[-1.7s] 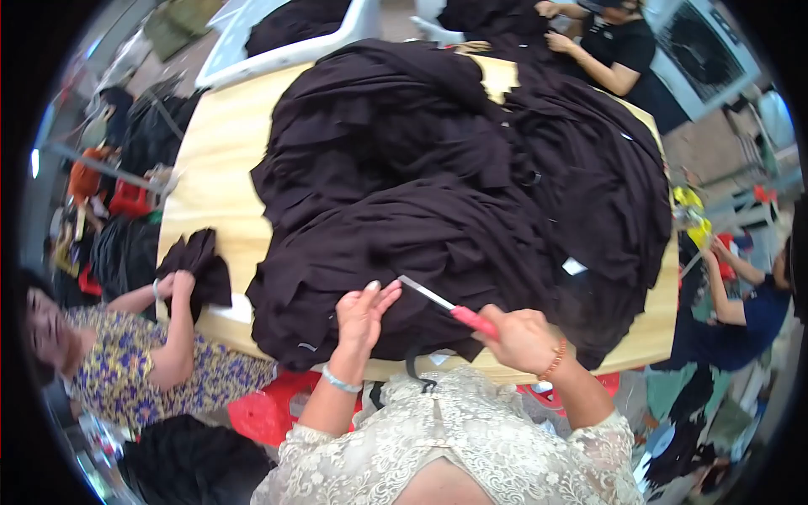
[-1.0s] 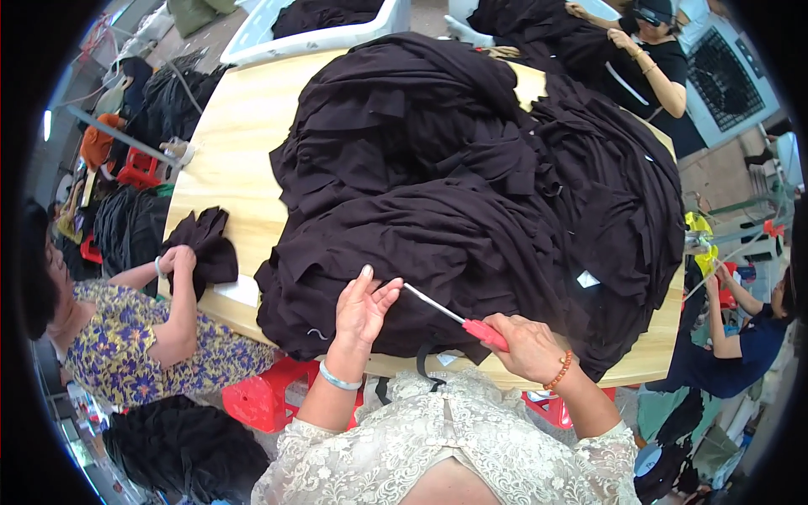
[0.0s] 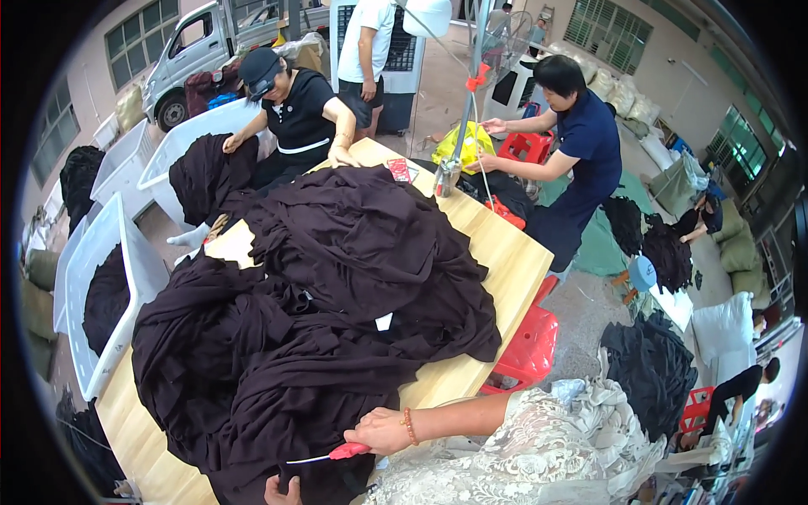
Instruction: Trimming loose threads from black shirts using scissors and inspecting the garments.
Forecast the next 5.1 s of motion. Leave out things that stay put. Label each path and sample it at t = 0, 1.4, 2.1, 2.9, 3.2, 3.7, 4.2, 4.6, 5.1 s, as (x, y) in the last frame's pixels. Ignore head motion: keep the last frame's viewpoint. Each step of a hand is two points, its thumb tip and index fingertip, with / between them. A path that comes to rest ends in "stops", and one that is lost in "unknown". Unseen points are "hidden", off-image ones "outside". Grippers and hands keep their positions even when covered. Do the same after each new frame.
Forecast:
red-handled thread trimming tool: (332, 456) (354, 467) (340, 469) (358, 491) (358, 497) (356, 493) (360, 503) (319, 470) (230, 297)
black buttoned shirt: (322, 398) (298, 428) (313, 406) (293, 444) (295, 447) (292, 442) (296, 435) (267, 446) (175, 418)
left hand: (294, 475)/(281, 475) (306, 480)/(300, 479) (302, 496)/(295, 500) outside outside outside outside outside unknown
right hand: (366, 448)/(360, 438) (383, 471)/(379, 459) (372, 467)/(371, 457) (387, 491)/(379, 477) (387, 490)/(380, 479) (387, 489)/(379, 479) (394, 490)/(382, 482) (344, 463)/(328, 456) (230, 303)/(238, 292)

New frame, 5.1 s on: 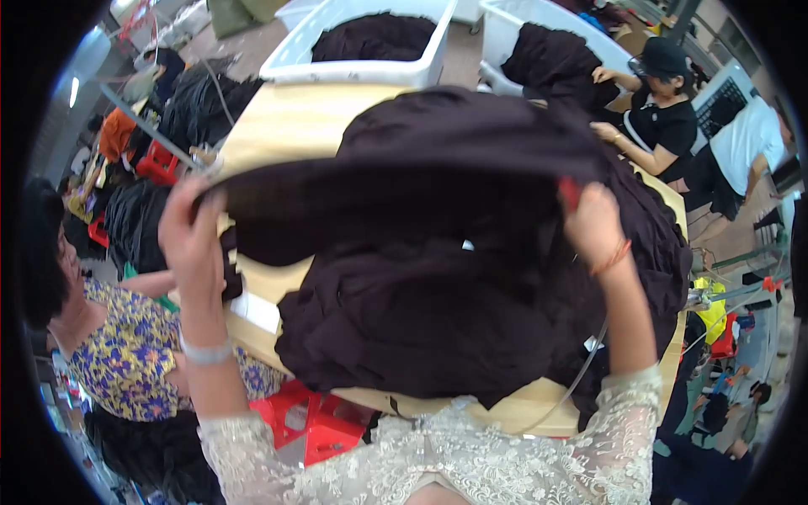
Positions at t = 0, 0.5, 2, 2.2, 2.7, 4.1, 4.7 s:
red-handled thread trimming tool: (568, 192) (513, 295) (467, 384) (446, 375) (430, 349) (453, 396) (436, 410)
black buttoned shirt: (404, 196) (427, 136) stops
black buttoned shirt: (423, 322) (423, 322) (423, 322) (423, 322) (423, 322) (424, 332) (421, 344)
left hand: (217, 194)/(209, 178) (345, 339)/(328, 317) (384, 330)/(387, 333) (379, 334)/(386, 337) (382, 332)/(388, 335) (370, 368)/(369, 361) (373, 384)/(372, 375)
right hand: (564, 195)/(578, 198) (512, 327)/(526, 331) (487, 402)/(492, 388) (470, 396)/(478, 381) (456, 371)/(464, 358) (479, 417)/(478, 400) (466, 425)/(461, 410)

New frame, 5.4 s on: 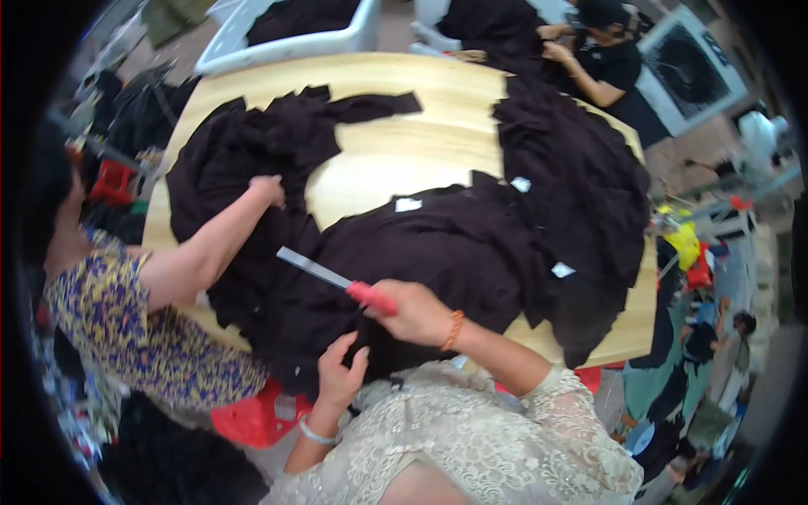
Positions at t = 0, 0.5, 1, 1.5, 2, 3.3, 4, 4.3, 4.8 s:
red-handled thread trimming tool: (351, 287) (367, 269) (434, 320) (446, 348) (438, 341) (412, 292) (409, 314) (419, 288) (472, 146)
black buttoned shirt: (417, 278) (406, 283) (410, 281) (418, 279) (417, 281) (353, 268) (394, 150) stops
black buttoned shirt: hidden hidden hidden hidden hidden (367, 346) (367, 346) (364, 282) (362, 296)
left hand: (363, 351)/(357, 335) (365, 343)/(363, 332) (362, 340)/(363, 331) (355, 337)/(351, 328) (352, 334)/(348, 326) (184, 271)/(178, 245) (300, 333)/(284, 326) (271, 328)/(265, 323) (237, 307)/(234, 303)
right hand: (372, 313)/(370, 302) (381, 297)/(383, 290) (450, 342)/(447, 322) (470, 365)/(473, 348) (464, 362)/(468, 344) (420, 308)/(429, 303) (423, 354)/(430, 323) (442, 319)/(443, 313) (475, 178)/(483, 179)

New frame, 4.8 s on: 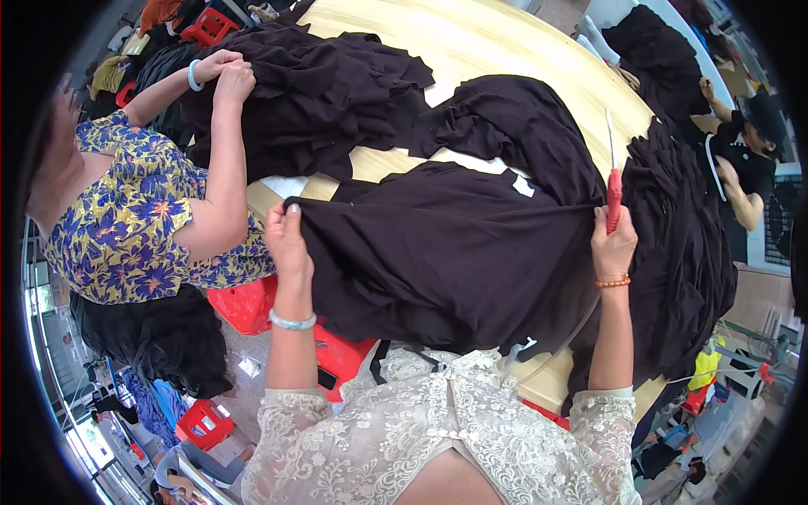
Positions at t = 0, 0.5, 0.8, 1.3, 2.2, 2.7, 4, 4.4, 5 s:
red-handled thread trimming tool: (615, 177) (728, 255) (590, 326) (580, 315) (525, 328) (504, 294) (520, 351) (526, 345) (486, 367)
black buttoned shirt: (442, 265) (487, 254) (504, 263) (504, 263) (504, 263) (504, 263) (509, 254) (505, 260) (489, 269)
left hand: (293, 205)/(292, 200) (237, 262)/(248, 260) (360, 302)/(345, 299) (469, 264)/(478, 265) (460, 258)/(464, 261) (445, 232)/(444, 241) (460, 295)/(460, 291) (451, 316)/(444, 307) (413, 325)/(407, 317)
right hand: (600, 207)/(606, 213) (710, 260)/(708, 258) (584, 359)/(591, 358) (575, 339)/(590, 332) (538, 353)/(545, 335) (520, 326)/(529, 310) (534, 381)/(542, 365) (536, 370)/(543, 356) (511, 390)/(515, 371)

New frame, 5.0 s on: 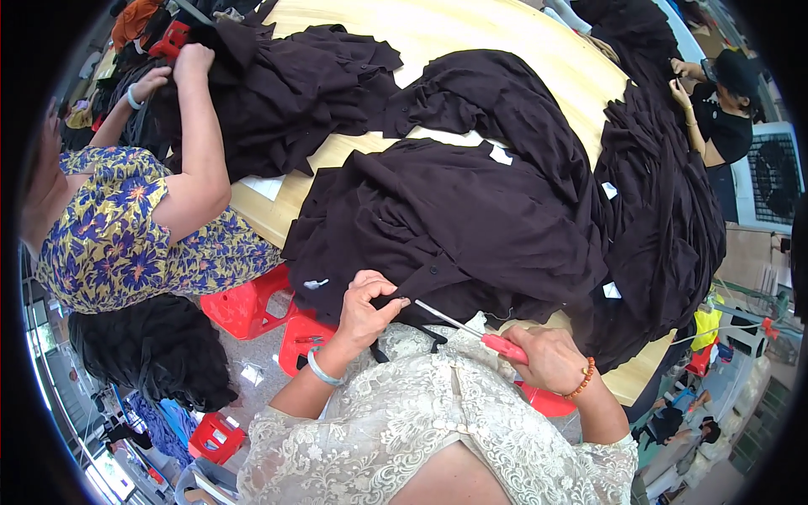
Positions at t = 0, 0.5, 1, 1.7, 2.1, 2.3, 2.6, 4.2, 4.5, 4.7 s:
red-handled thread trimming tool: (484, 338) (477, 332) (475, 298) (563, 155) (492, 177) (537, 203) (628, 175) (653, 84) (541, 167) (521, 222)
black buttoned shirt: (473, 234) (472, 229) (491, 223) (530, 93) (507, 85) stops
black buttoned shirt: hidden hidden hidden (440, 224) (414, 230) (410, 241) (461, 241) (485, 196) (473, 219) (476, 221)
left hand: (404, 303)/(397, 296) (402, 300)/(396, 293) (395, 283)/(385, 274) (382, 104)/(368, 82) (372, 306)/(369, 297) (382, 346)/(380, 336) (358, 220)/(350, 214) (307, 178)/(314, 161) (408, 247)/(402, 225) (407, 269)/(415, 256)
right hand: (512, 360)/(513, 340) (507, 357)/(509, 337) (493, 318)/(495, 302) (565, 184)/(579, 186) (503, 230)/(508, 209) (541, 263)/(539, 237) (604, 232)/(606, 206) (631, 140)/(638, 132) (524, 229)/(549, 208) (521, 274)/(532, 250)

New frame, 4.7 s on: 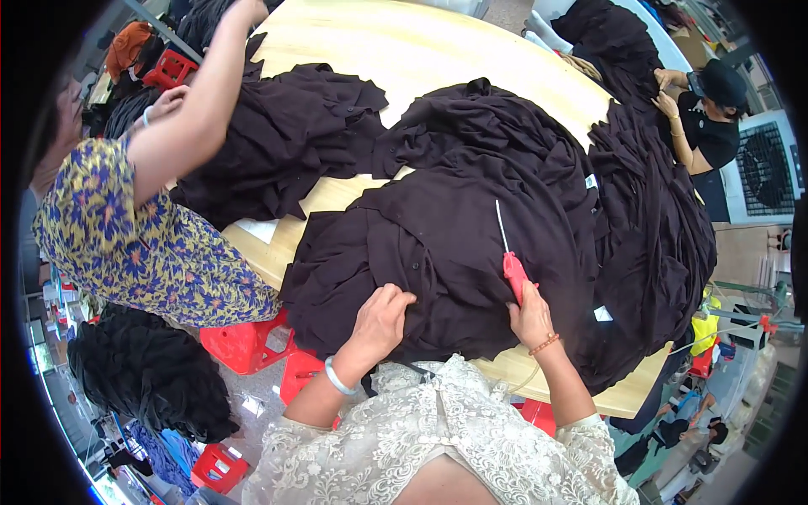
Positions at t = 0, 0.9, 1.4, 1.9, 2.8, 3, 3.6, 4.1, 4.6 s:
red-handled thread trimming tool: (509, 255) (517, 305) (493, 308) (481, 310) (468, 283) (451, 266) (458, 280) (490, 290) (488, 316)
left hand: (400, 310)/(407, 298) (429, 251)/(428, 255) (426, 253)/(421, 254) (415, 249)/(414, 252) (388, 226)/(398, 234) (389, 224)/(403, 227) (384, 227)/(398, 228) (407, 303)/(396, 281) (424, 290)/(414, 283)
right hand: (512, 306)/(521, 282) (528, 327)/(535, 312) (510, 336)/(513, 319) (501, 334)/(502, 316) (487, 308)/(493, 293) (473, 294)/(482, 281) (482, 309)/(491, 295) (501, 317)/(506, 300) (504, 340)/(507, 322)

